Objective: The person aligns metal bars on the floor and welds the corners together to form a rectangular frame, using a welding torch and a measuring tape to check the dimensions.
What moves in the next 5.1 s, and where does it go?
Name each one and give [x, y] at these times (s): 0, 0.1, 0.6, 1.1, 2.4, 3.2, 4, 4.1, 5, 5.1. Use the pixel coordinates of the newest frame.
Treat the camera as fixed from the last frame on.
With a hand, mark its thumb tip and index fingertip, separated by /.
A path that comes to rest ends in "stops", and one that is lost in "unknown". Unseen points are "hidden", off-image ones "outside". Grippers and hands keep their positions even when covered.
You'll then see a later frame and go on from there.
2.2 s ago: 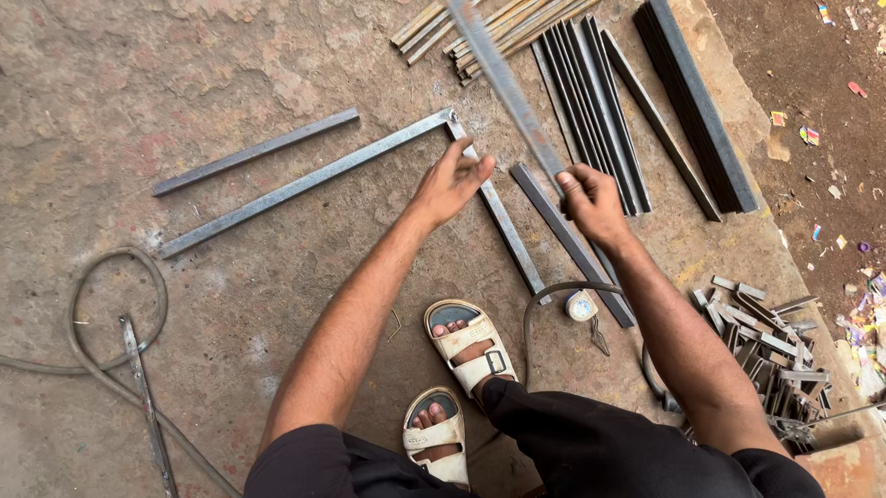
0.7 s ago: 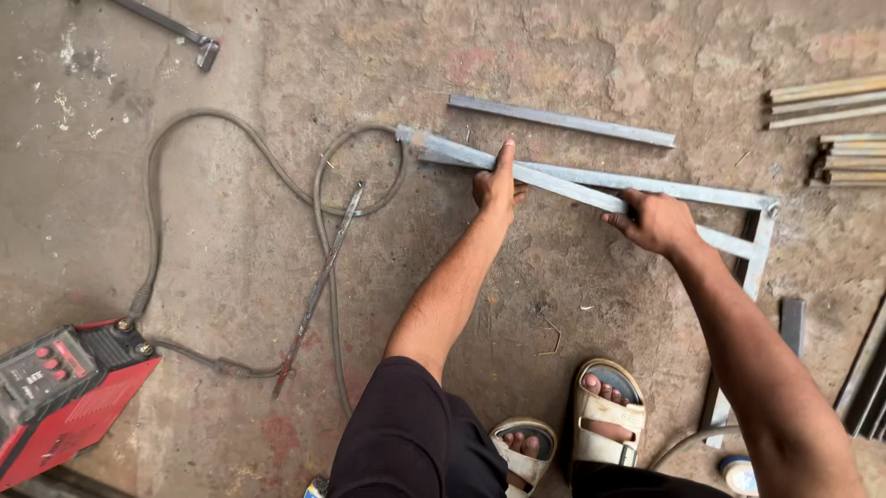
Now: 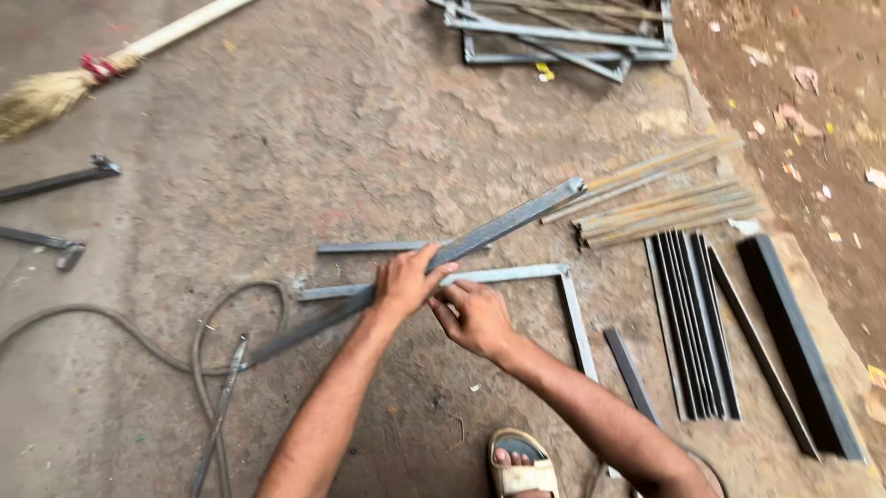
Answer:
long galvanized square metal bar: [415, 273] [407, 274] [429, 294] [464, 300] [457, 296] stops
left hand: [457, 266]/[441, 243] [449, 278]/[440, 249] [444, 306]/[437, 288] [422, 308]/[421, 303] [414, 310]/[402, 286] [335, 323]/[306, 303] [330, 328]/[300, 308] [331, 328]/[301, 310] [336, 327]/[306, 309] [336, 326]/[299, 302]
right hand: [434, 306]/[440, 300] [437, 295]/[441, 277] [472, 304]/[470, 287] [506, 306]/[500, 287] [517, 302]/[524, 281] [576, 304]/[568, 283] [560, 279]/[559, 291] [561, 278]/[560, 292] [567, 292]/[553, 269] [569, 298]/[551, 271]

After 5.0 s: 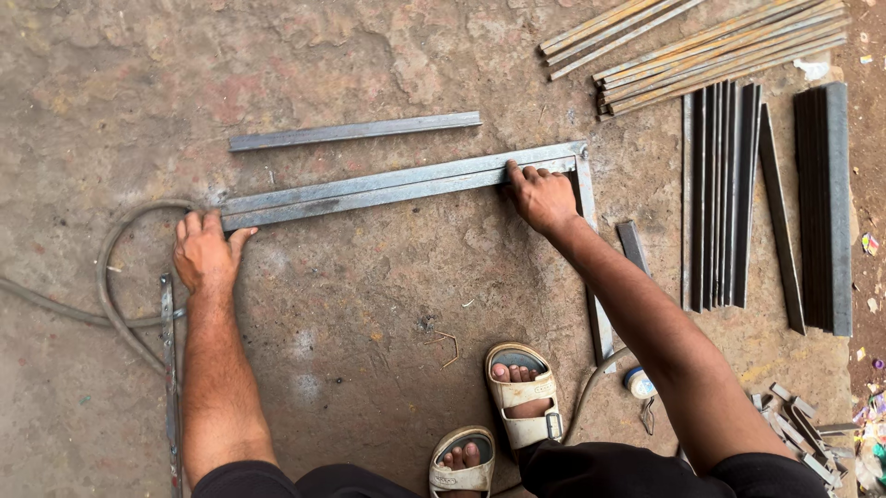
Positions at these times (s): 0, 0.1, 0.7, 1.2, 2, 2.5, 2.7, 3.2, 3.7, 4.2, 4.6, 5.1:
long galvanized square metal bar: [399, 194] [396, 195] [403, 187] [382, 181] [430, 165] stops
short square metal bar: [634, 255] [634, 255] [634, 255] [634, 255] [634, 255] [634, 255] [634, 255] [634, 255] [664, 284] [673, 261] [587, 218] [593, 226]
thin metal grounding strip with red end: [172, 394] [172, 394] [66, 496] [105, 416] [187, 283] [259, 338] stops
grey welding cable: [615, 357] [615, 357] [615, 357] [615, 357] [615, 357] [696, 263] [696, 287] [698, 363] [695, 336] stops
left hand: [255, 234]/[211, 213] [254, 235]/[199, 207] [219, 261]/[148, 244] [174, 239]/[154, 255] [271, 169]/[226, 148] [297, 157]/[254, 121] [386, 162]/[348, 115] [379, 229]/[341, 185] [524, 261]/[502, 238] [587, 251]/[574, 247] [576, 208]/[551, 216] [580, 219]/[549, 234]
right hand: [526, 189]/[513, 160] [529, 195]/[511, 163] [473, 193]/[476, 146] [484, 199]/[488, 152] [585, 188]/[615, 153] [676, 296]/[689, 288] [641, 275]/[664, 251] [692, 347]/[729, 342] [634, 305]/[648, 297] [656, 294]/[667, 290] [563, 280]/[580, 257] [570, 308]/[587, 293]

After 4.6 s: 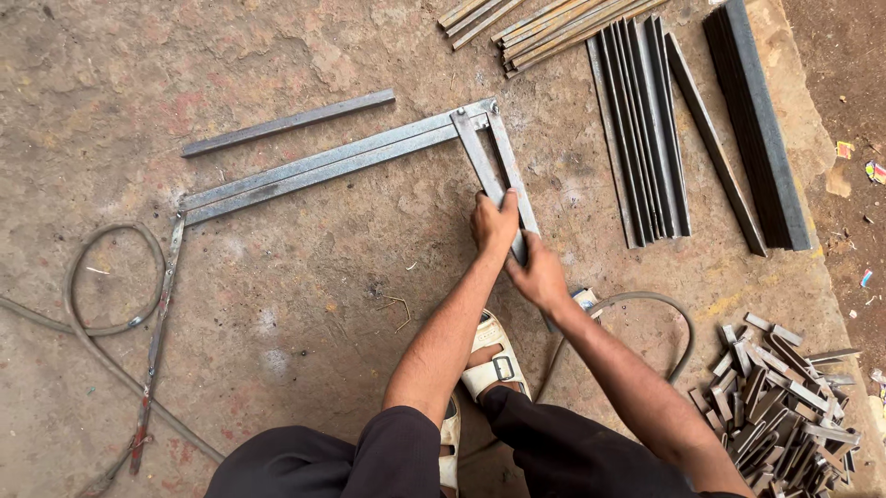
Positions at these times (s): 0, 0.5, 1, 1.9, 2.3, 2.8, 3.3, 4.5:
short square metal bar: [493, 194] [504, 205] [509, 215] [517, 233] [517, 230] [517, 232] [520, 233] [503, 216]
left hand: [513, 189]/[494, 200] [520, 199]/[497, 218] [520, 204]/[498, 226] [515, 202]/[501, 230] [515, 198]/[502, 226] [524, 206]/[502, 229] [525, 206]/[506, 230] [513, 190]/[489, 205]
right hand: [509, 261]/[524, 236] [525, 288]/[542, 271] [526, 297]/[542, 271] [547, 337]/[564, 340] [562, 332]/[556, 341] [557, 335]/[552, 338] [559, 337]/[553, 339] [769, 460]/[753, 473]

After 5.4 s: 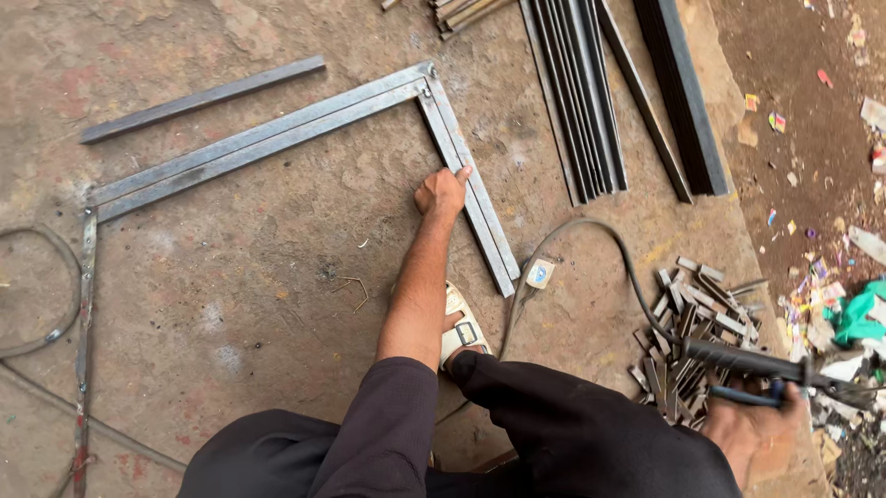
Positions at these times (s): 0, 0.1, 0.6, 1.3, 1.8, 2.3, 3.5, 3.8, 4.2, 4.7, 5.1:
short square metal bar: [465, 196] [469, 197] [483, 204] [490, 201] [491, 201] [498, 204] stops
black and blue welding electrode holder: [759, 368] [786, 327] [618, 178] [558, 188] [546, 201] [562, 194] [554, 187] stops
grey welding cable: [588, 220] [587, 219] [561, 243] [561, 228] [618, 214] [621, 218] [610, 207] stops
left hand: [467, 169]/[452, 192] [474, 173]/[459, 196] [492, 182]/[474, 203] [495, 176]/[476, 202] [496, 176]/[479, 200] [501, 172]/[483, 190] [503, 176]/[487, 199] [505, 177]/[490, 200] [508, 175]/[491, 198] [502, 176]/[484, 197] [501, 174]/[483, 196]
right hand: [791, 382]/[784, 363] [829, 348]/[817, 321] [608, 196]/[648, 151] [532, 235]/[582, 151] [529, 254]/[555, 175] [537, 249]/[583, 166] [533, 242]/[569, 160] stops

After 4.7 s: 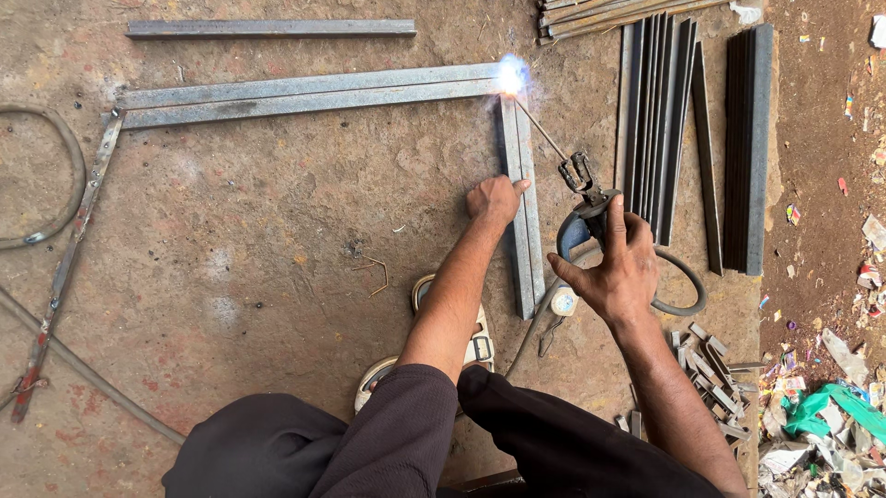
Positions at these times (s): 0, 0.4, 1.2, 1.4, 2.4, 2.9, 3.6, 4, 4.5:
black and blue welding electrode holder: [594, 217] [595, 219] [644, 244] [621, 261] hidden hidden hidden hidden hidden
grey welding cable: [662, 253] [661, 252] [591, 253] [581, 248] outside stops
left hand: [529, 184]/[503, 199] [528, 182]/[502, 198] [518, 183]/[495, 202] [506, 175]/[483, 185] outside outside outside outside outside
right hand: [555, 263]/[620, 196] [554, 264]/[619, 197] [600, 260]/[678, 229] [568, 269]/[641, 239] [361, 121]/[378, 65] unknown

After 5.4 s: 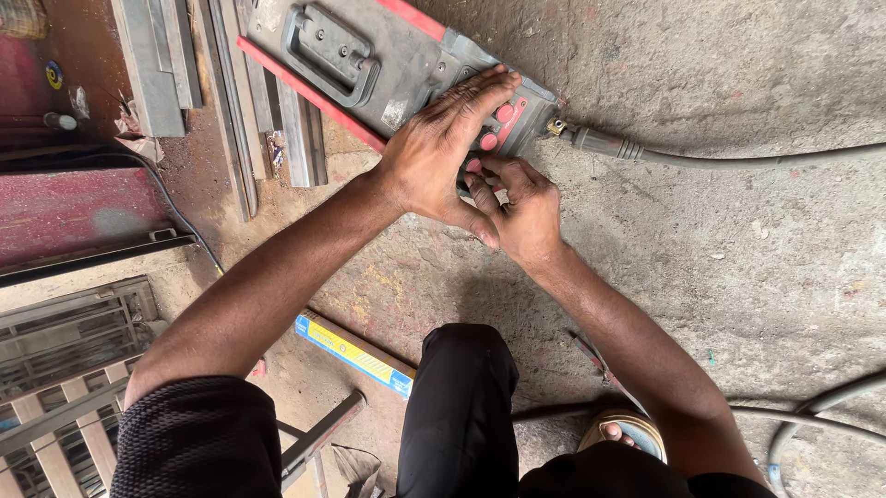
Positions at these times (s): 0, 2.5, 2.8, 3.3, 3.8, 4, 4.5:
grey welding cable: [547, 411] [547, 411] [547, 411] [547, 411] [547, 411] outside outside
left hand: [494, 247]/[501, 83] outside outside outside outside outside outside
right hand: [467, 182]/[479, 164] outside outside outside outside outside outside

